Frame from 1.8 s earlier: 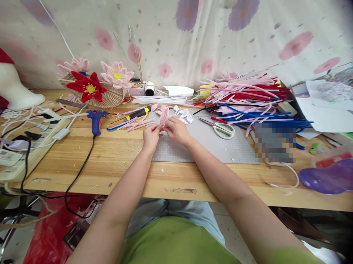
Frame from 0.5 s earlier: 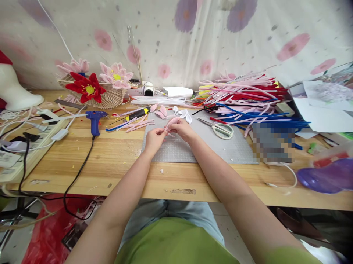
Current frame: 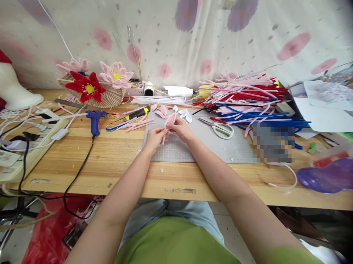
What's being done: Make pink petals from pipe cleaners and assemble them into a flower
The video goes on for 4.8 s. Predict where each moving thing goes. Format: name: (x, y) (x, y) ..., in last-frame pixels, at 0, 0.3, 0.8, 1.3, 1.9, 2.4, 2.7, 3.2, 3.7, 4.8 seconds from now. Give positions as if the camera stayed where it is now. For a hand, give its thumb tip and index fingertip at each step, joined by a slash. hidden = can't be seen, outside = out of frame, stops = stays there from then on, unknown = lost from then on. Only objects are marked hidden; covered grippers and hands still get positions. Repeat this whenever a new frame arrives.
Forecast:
pink pipe cleaner petal: (170, 122) (166, 122) (167, 124) (166, 129) (166, 130) (170, 126) (172, 125) (169, 130) (169, 128) (169, 123)
left hand: (170, 128)/(169, 131) (168, 128)/(167, 132) (168, 129)/(166, 133) (164, 133)/(162, 135) (165, 134)/(162, 136) (168, 132)/(165, 135) (171, 129)/(168, 133) (173, 130)/(170, 134) (170, 129)/(168, 133) (170, 129)/(168, 131)
right hand: (166, 125)/(168, 123) (163, 127)/(164, 123) (166, 120)/(165, 119) (171, 122)/(177, 127) (171, 123)/(176, 127) (164, 123)/(162, 128) (164, 126)/(162, 129) (166, 123)/(166, 126) (169, 119)/(170, 125) (176, 112)/(172, 123)

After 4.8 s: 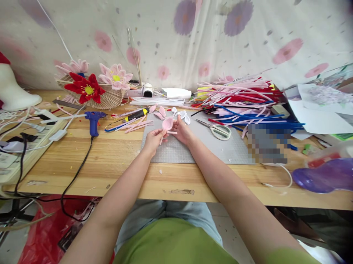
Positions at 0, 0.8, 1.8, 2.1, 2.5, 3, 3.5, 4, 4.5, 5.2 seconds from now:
pink pipe cleaner petal: (168, 125) (171, 129) (170, 123) (171, 123) (171, 124) (175, 128) (173, 123) (176, 129) (168, 120) (166, 119)
left hand: (169, 130)/(167, 133) (174, 132)/(172, 136) (175, 128)/(173, 132) (175, 128)/(173, 132) (176, 132)/(174, 135) (173, 133)/(172, 136) (176, 129)/(174, 131) (182, 133)/(180, 136) (171, 127)/(172, 128) (166, 127)/(169, 129)
right hand: (175, 114)/(171, 125) (172, 112)/(171, 120) (167, 104)/(164, 113) (169, 118)/(169, 121) (167, 123)/(167, 123) (178, 120)/(182, 125) (175, 122)/(176, 124) (176, 112)/(172, 124) (177, 113)/(170, 117) (167, 127)/(167, 131)

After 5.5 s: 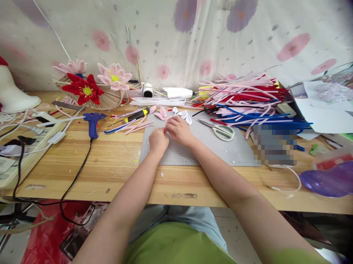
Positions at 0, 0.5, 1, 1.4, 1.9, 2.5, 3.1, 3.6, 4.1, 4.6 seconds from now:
pink pipe cleaner petal: (166, 129) (183, 137) (178, 125) (169, 120) (168, 119) (164, 120) (164, 119) (163, 118) (173, 125) (174, 124)
left hand: (164, 131)/(167, 132) (174, 138)/(176, 140) (171, 131)/(173, 132) (163, 128)/(165, 129) (167, 127)/(167, 129) (165, 126)/(168, 129) (164, 125)/(167, 128) (167, 124)/(167, 128) (175, 130)/(173, 134) (175, 130)/(175, 132)
right hand: (167, 129)/(166, 131) (178, 133)/(179, 135) (174, 130)/(176, 131) (165, 128)/(167, 130) (167, 125)/(168, 129) (168, 129)/(167, 130) (165, 129)/(165, 132) (171, 121)/(172, 128) (168, 128)/(172, 129) (168, 126)/(173, 127)

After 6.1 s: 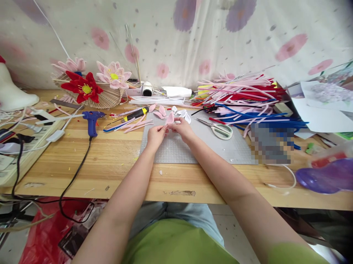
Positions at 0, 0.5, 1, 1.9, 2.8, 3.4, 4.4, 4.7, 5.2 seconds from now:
pink pipe cleaner petal: (170, 120) (174, 123) (176, 122) (174, 122) (176, 122) (169, 129) (165, 127) (166, 123) (160, 130)
left hand: (168, 125)/(169, 128) (173, 129)/(172, 131) (174, 131)/(172, 132) (171, 129)/(173, 128) (176, 129)/(177, 131) (166, 130)/(164, 135) (169, 130)/(165, 122) (165, 122)/(164, 129) (158, 116)/(164, 127)
right hand: (167, 125)/(173, 121) (167, 125)/(170, 121) (168, 125)/(172, 120) (171, 123)/(169, 118) (172, 125)/(170, 122) (173, 119)/(178, 128) (170, 121)/(175, 127) (171, 117)/(175, 125) (161, 131)/(166, 133)

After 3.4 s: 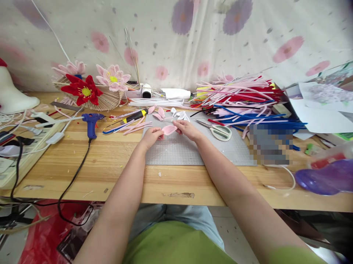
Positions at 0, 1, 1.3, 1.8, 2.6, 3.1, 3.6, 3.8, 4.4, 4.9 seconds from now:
pink pipe cleaner petal: (168, 131) (164, 129) (165, 124) (159, 131) (166, 133) (166, 136) (166, 136) (166, 136) (168, 138) (169, 138)
left hand: (165, 132)/(163, 137) (169, 131)/(164, 123) (164, 124)/(164, 130) (157, 118)/(163, 128) (166, 123)/(163, 127) (168, 125)/(165, 129) (165, 126)/(165, 128) (164, 126)/(165, 127) (165, 126)/(159, 135) (166, 130)/(162, 134)
right hand: (172, 121)/(177, 130) (169, 123)/(174, 129) (170, 119)/(174, 126) (160, 133)/(165, 135) (162, 134)/(168, 133) (164, 133)/(168, 137) (164, 131)/(166, 135) (163, 131)/(166, 136) (164, 133)/(169, 138) (165, 134)/(167, 138)

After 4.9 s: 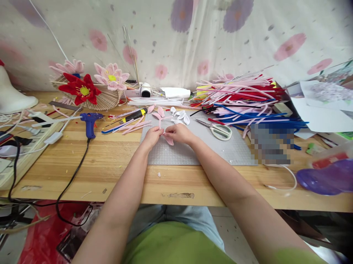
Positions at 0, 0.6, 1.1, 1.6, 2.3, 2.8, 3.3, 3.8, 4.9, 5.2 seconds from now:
pink pipe cleaner petal: (168, 138) (166, 136) (172, 131) (168, 124) (169, 124) (166, 128) (166, 129) (170, 127) (160, 127) (161, 130)
left hand: (165, 130)/(161, 134) (163, 126)/(160, 131) (166, 131)/(166, 130) (173, 130)/(170, 132) (172, 131)/(171, 134) (170, 135)/(168, 140) (172, 137)/(170, 142) (172, 133)/(171, 138) (158, 123)/(159, 126) (162, 127)/(162, 129)
right hand: (164, 134)/(167, 138) (163, 133)/(165, 135) (171, 124)/(170, 127) (166, 125)/(168, 128) (167, 124)/(172, 129) (164, 128)/(170, 133) (164, 128)/(167, 134) (173, 118)/(177, 125) (162, 130)/(164, 135) (162, 132)/(166, 138)

